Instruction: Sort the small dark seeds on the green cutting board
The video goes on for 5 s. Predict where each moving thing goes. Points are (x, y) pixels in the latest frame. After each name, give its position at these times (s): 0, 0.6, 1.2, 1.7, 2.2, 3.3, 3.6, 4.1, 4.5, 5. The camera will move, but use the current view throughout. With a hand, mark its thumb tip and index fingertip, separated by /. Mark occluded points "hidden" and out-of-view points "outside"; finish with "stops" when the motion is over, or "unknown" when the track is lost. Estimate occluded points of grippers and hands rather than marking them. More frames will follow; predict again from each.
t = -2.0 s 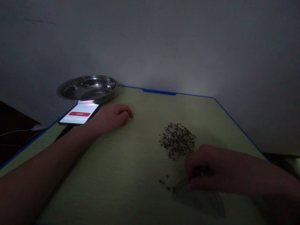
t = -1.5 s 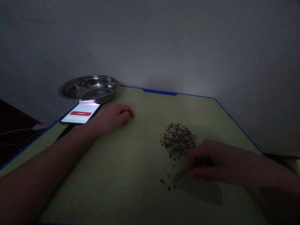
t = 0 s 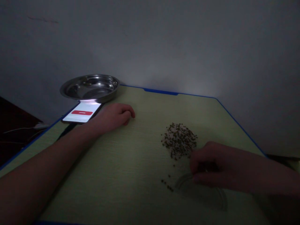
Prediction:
clear plastic protractor: (202, 192) (197, 190) (195, 191) (196, 189) (197, 190) (197, 184) (193, 178) (196, 170) (189, 168) (179, 171)
right hand: (194, 180)/(198, 182) (190, 177)/(195, 181) (189, 177)/(195, 182) (190, 175)/(197, 180) (190, 176)/(197, 181) (190, 173)/(199, 178) (187, 166)/(194, 172) (187, 156)/(195, 163) (182, 156)/(187, 161) (173, 159)/(175, 163)

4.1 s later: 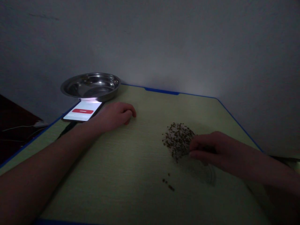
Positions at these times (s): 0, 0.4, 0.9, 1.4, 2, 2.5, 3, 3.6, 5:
clear plastic protractor: (197, 169) (190, 167) (180, 170) (170, 207) (171, 222) (194, 139) (204, 128) (192, 133) (189, 132)
small cluster of dark seeds: (168, 184) (168, 184) (168, 184) (166, 224) hidden hidden hidden hidden hidden
right hand: (188, 155)/(195, 162) (183, 154)/(188, 160) (174, 158)/(175, 162) (162, 193)/(167, 196) (160, 212)/(167, 219) (197, 127)/(200, 136) (203, 117)/(212, 128) (190, 124)/(197, 135) (191, 119)/(198, 131)

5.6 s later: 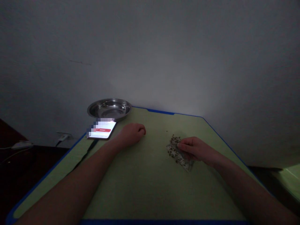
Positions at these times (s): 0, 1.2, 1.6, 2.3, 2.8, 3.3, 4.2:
clear plastic protractor: (181, 156) (179, 167) (182, 162) (113, 176) (159, 173) (183, 161) (175, 164)
left hand: (142, 131)/(144, 135) (140, 125)/(145, 128) (139, 121)/(143, 123) (128, 114)/(133, 116) (132, 116)/(136, 118) (139, 124)/(143, 127) (144, 129)/(147, 133)
right hand: (176, 145)/(184, 153) (177, 154)/(184, 163) (179, 154)/(185, 159) (117, 160)/(119, 165) (158, 158)/(163, 165) (180, 148)/(189, 158) (173, 152)/(177, 158)

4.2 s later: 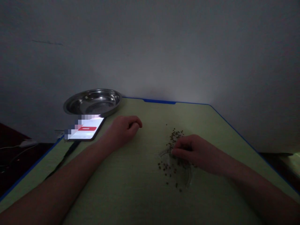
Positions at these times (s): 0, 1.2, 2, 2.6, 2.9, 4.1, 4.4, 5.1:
clear plastic protractor: (176, 167) (186, 164) (184, 170) (176, 175) (176, 175) (176, 180) (181, 186) (200, 209)
right hand: (173, 152)/(178, 160) (179, 149)/(187, 159) (176, 154)/(185, 162) (171, 159)/(180, 167) (171, 159)/(181, 167) (168, 163)/(179, 172) (173, 169)/(181, 178) (191, 187)/(202, 200)

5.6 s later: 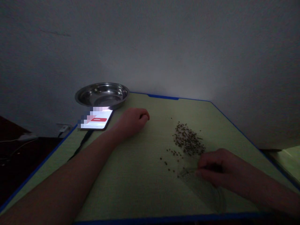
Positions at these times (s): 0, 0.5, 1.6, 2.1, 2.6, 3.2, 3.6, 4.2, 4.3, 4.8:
clear plastic protractor: (205, 188) (199, 186) (191, 182) (190, 177) (191, 178) (185, 172) (184, 172) (175, 162) (172, 159) (165, 168)
right hand: (195, 172)/(205, 183) (191, 169)/(200, 178) (186, 166)/(191, 175) (185, 162)/(192, 172) (183, 162)/(192, 171) (180, 157)/(186, 165) (179, 158)/(185, 166) (170, 149)/(177, 155) (167, 148)/(174, 153) (159, 160)/(164, 162)

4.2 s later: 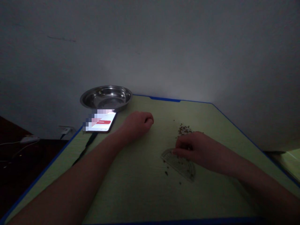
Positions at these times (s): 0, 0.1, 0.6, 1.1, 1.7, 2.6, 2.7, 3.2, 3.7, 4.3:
clear plastic protractor: (180, 164) (177, 161) (170, 171) (140, 182) (164, 191) (176, 204) (177, 206) (188, 187) (185, 203) (215, 168)
right hand: (174, 151)/(181, 157) (171, 150)/(178, 155) (164, 162)/(168, 164) (148, 167)/(148, 178) (164, 178)/(157, 183) (171, 194)/(167, 193) (172, 197)/(168, 198) (184, 175)/(181, 177) (179, 192)/(176, 194) (208, 157)/(208, 164)

